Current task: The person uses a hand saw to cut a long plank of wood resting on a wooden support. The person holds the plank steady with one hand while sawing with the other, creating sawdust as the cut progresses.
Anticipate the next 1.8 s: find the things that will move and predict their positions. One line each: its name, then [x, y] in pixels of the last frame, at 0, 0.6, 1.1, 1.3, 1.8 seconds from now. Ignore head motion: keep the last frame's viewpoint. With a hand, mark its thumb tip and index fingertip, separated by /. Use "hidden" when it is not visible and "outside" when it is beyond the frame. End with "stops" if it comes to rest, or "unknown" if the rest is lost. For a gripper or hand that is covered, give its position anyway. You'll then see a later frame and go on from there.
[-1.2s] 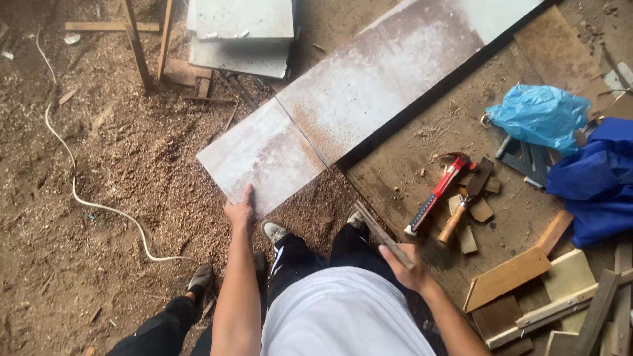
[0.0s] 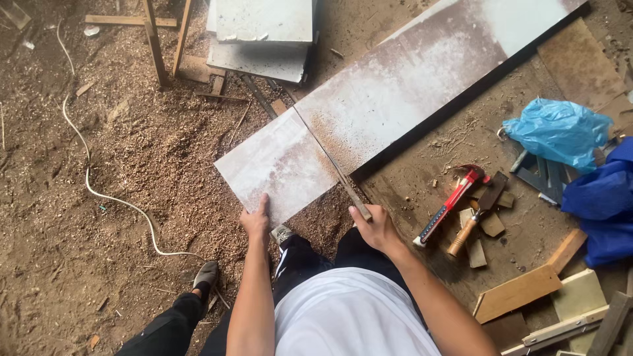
hand saw with wooden handle: [334, 166] [333, 162] [353, 191] [360, 200] [372, 211]
right hand: [353, 210]/[365, 227] [351, 196]/[362, 211] [375, 235]/[389, 251] [383, 248]/[396, 265] [396, 253]/[406, 267]

